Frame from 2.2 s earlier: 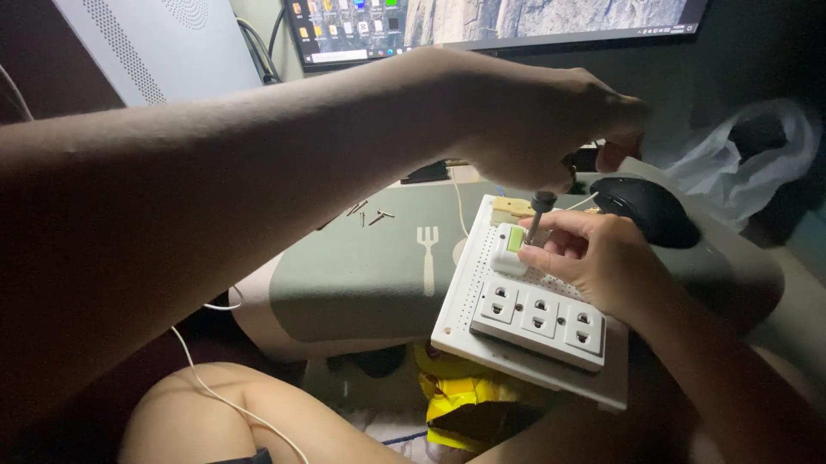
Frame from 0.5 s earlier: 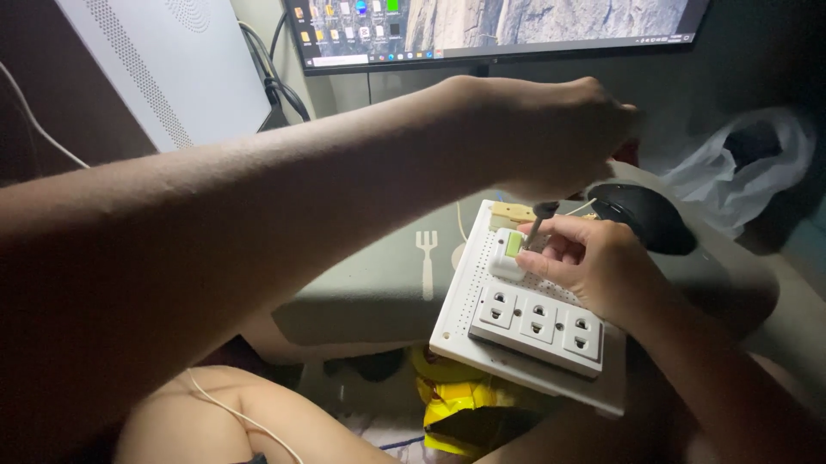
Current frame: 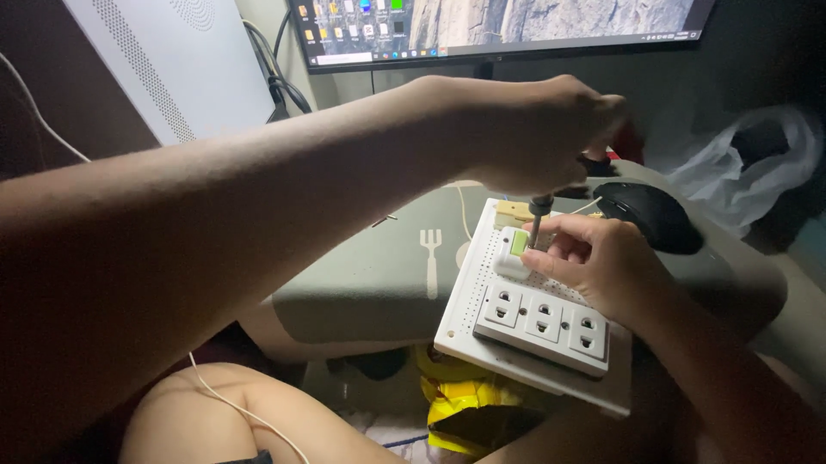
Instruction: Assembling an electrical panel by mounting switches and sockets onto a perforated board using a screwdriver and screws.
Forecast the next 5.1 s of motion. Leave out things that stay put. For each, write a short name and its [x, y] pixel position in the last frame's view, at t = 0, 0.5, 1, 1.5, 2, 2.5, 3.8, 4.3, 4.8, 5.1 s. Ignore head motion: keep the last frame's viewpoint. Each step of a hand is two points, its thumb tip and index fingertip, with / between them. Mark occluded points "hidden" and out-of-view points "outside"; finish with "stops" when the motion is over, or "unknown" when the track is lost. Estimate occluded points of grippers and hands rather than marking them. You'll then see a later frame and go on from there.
white perforated board with sockets: [534, 309] [533, 308] [533, 309] [536, 309] [535, 308] [536, 309] [534, 302] [507, 277] stops
white switch with green button: [515, 251] [513, 250] [513, 251] [516, 252] [515, 250] [516, 251] [516, 249] [479, 233] stops
left hand: [591, 180]/[627, 156] [562, 161]/[619, 131] [615, 181]/[627, 129] [608, 176]/[634, 157] [620, 180]/[644, 153] [605, 99]/[617, 112] [375, 229]/[374, 230] [339, 194]/[346, 189] [362, 200]/[358, 202] [370, 205]/[365, 197]
right hand: [527, 265]/[527, 242] [525, 264]/[527, 243] [526, 265]/[527, 242] [525, 264]/[531, 240] [527, 266]/[529, 244] [528, 262]/[528, 238] [513, 278]/[519, 231] [476, 259]/[477, 219] stops

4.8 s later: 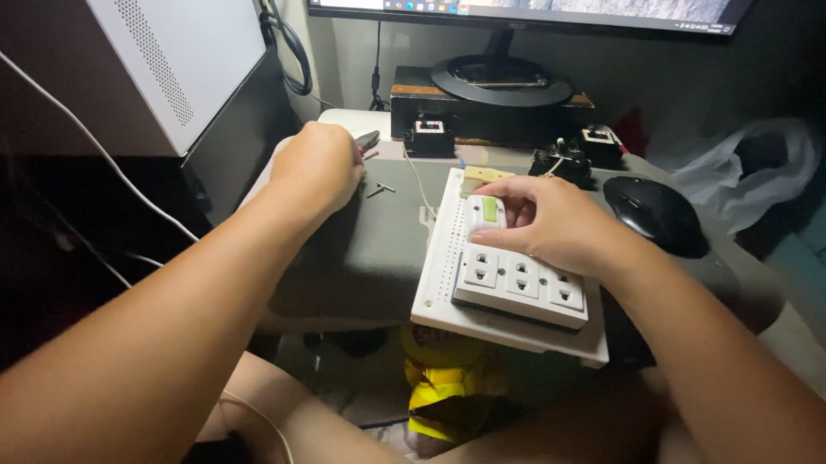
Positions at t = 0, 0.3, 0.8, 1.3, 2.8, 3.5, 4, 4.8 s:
white perforated board with sockets: [511, 266] [512, 265] [511, 265] [513, 265] [579, 256] [562, 258] [521, 264] [520, 268]
white switch with green button: [487, 217] [488, 217] [489, 213] [491, 211] [573, 191] [541, 199] [492, 214] [488, 219]
black-handled screwdriver: hidden hidden hidden hidden [490, 372] [474, 356] [476, 288] [480, 180]
small metal screw: hidden hidden [479, 169] [478, 195] hidden hidden hidden hidden
left hand: [358, 167]/[353, 168] [366, 173]/[361, 164] [470, 171]/[481, 164] [473, 200]/[472, 186] [567, 216]/[556, 248] [527, 215]/[526, 239] [466, 233]/[415, 230] [494, 13]/outside
right hand: [476, 241]/[485, 198] [478, 244]/[487, 199] [472, 243]/[484, 203] [463, 243]/[480, 213] [570, 187]/[589, 194] [558, 210]/[546, 197] [476, 234]/[482, 205] [473, 237]/[479, 206]

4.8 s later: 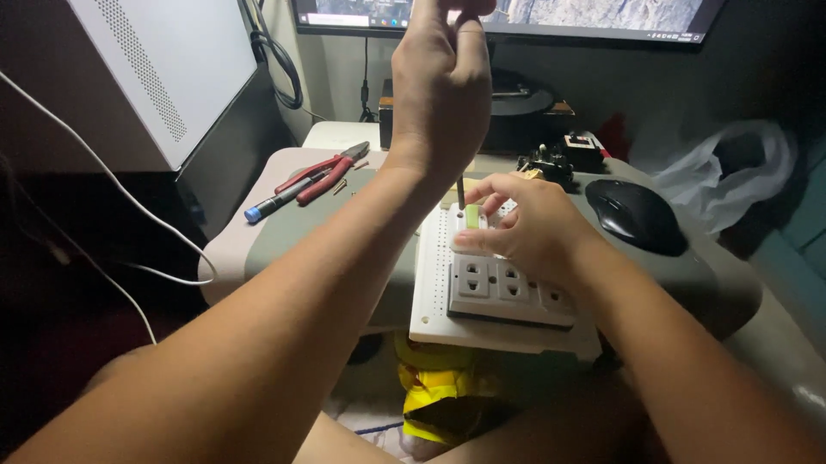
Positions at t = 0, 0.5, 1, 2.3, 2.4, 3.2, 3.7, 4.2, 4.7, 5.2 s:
black-handled screwdriver: [461, 187] [462, 190] [484, 161] [480, 160] [490, 163] [473, 187] [465, 198] [464, 204] [463, 199] [466, 195]
left hand: [466, 32]/[490, 4] [481, 39]/[502, 20] [571, 104]/[514, 95] [501, 143]/[521, 134] [517, 156]/[541, 129] [522, 42]/[544, 60] [495, 26]/[499, 75] [498, 37]/[507, 78] [484, 27]/[489, 61] [523, 28]/[507, 74]

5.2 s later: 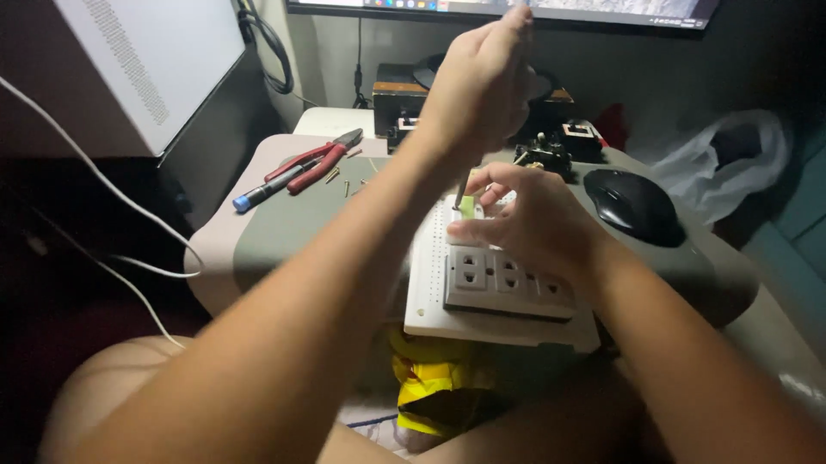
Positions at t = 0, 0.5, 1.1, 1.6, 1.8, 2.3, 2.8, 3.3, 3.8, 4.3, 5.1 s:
black-handled screwdriver: [462, 186] [461, 184] [460, 182] [465, 166] [470, 145] [467, 148] [461, 145] [468, 151] [471, 151] [462, 149] [474, 160]
left hand: [525, 7]/[507, 57] [554, 39]/[542, 97] [510, 7]/[489, 65] [508, 10]/[481, 65] [515, 23]/[489, 80] [512, 9]/[474, 75] [487, 6]/[462, 75] [503, 8]/[489, 86] outside/[508, 58] outside/[478, 53] [523, 2]/[515, 59]
right hand: [453, 236]/[466, 204] [453, 238]/[481, 213] [452, 236]/[464, 201] [451, 234]/[468, 201] [452, 234]/[467, 199] [449, 235]/[465, 204] [447, 234]/[468, 206] [446, 234]/[475, 209] stops

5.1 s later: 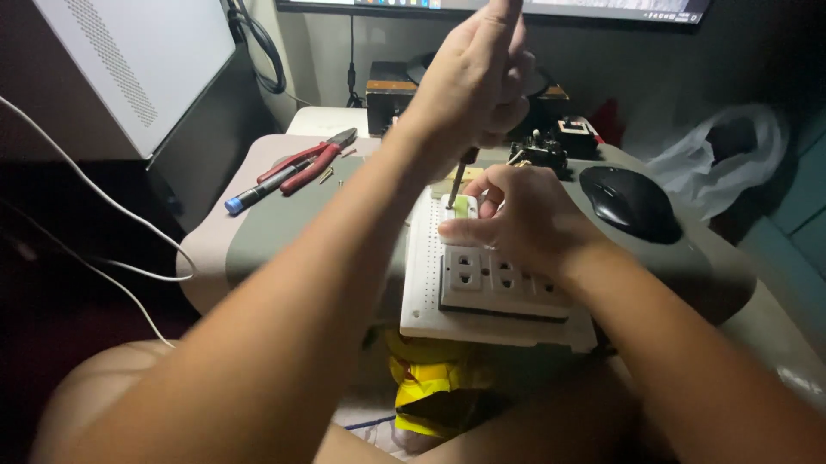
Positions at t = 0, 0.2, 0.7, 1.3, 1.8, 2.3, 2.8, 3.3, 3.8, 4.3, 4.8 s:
black-handled screwdriver: [467, 157] [453, 155] [457, 150] [447, 143] [442, 167] [440, 175] [446, 181] [455, 185] [453, 186] [452, 188] [459, 164]
left hand: outside/[507, 54] [481, 1]/[474, 40] [475, 2]/[486, 54] [449, 21]/[453, 111] outside/[447, 41] [417, 4]/[438, 58] [437, 1]/[444, 60] [527, 9]/[552, 28] [537, 8]/[519, 58] outside/[483, 58] outside/[489, 42]
right hand: [441, 232]/[469, 210] [439, 234]/[469, 207] [441, 233]/[469, 203] [440, 234]/[466, 207] [441, 240]/[465, 204] [441, 240]/[463, 204] [440, 241]/[466, 207] [439, 240]/[471, 206] [470, 225]/[490, 226] [442, 236]/[470, 207] [439, 231]/[471, 204]

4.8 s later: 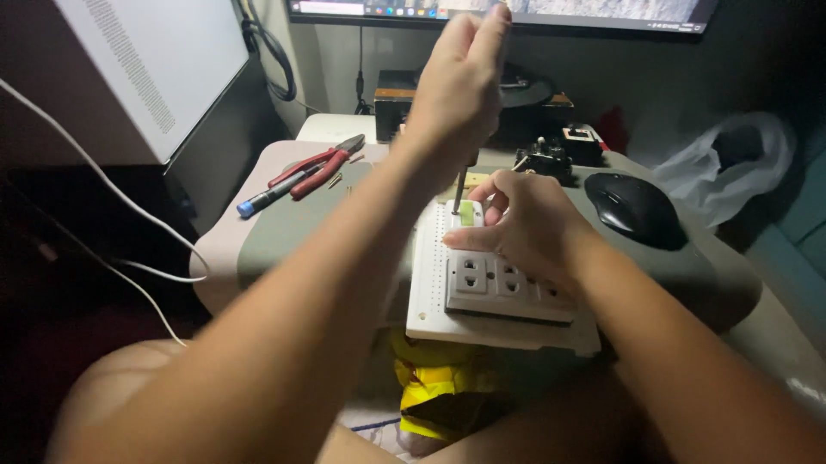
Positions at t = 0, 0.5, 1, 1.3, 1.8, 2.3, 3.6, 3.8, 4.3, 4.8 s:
black-handled screwdriver: [463, 174] [466, 149] [467, 151] [471, 151] [469, 156] [466, 161] [473, 158] [469, 156] [472, 161] [463, 166]
left hand: [501, 11]/[492, 57] [533, 86]/[469, 83] [495, 113]/[492, 110] [500, 133]/[532, 112] [500, 137]/[528, 117] [494, 145]/[519, 121] [489, 138]/[534, 116] [501, 128]/[516, 107] [502, 137]/[543, 119] [486, 137]/[550, 119]
right hand: [444, 239]/[475, 213] [451, 250]/[474, 213] stops

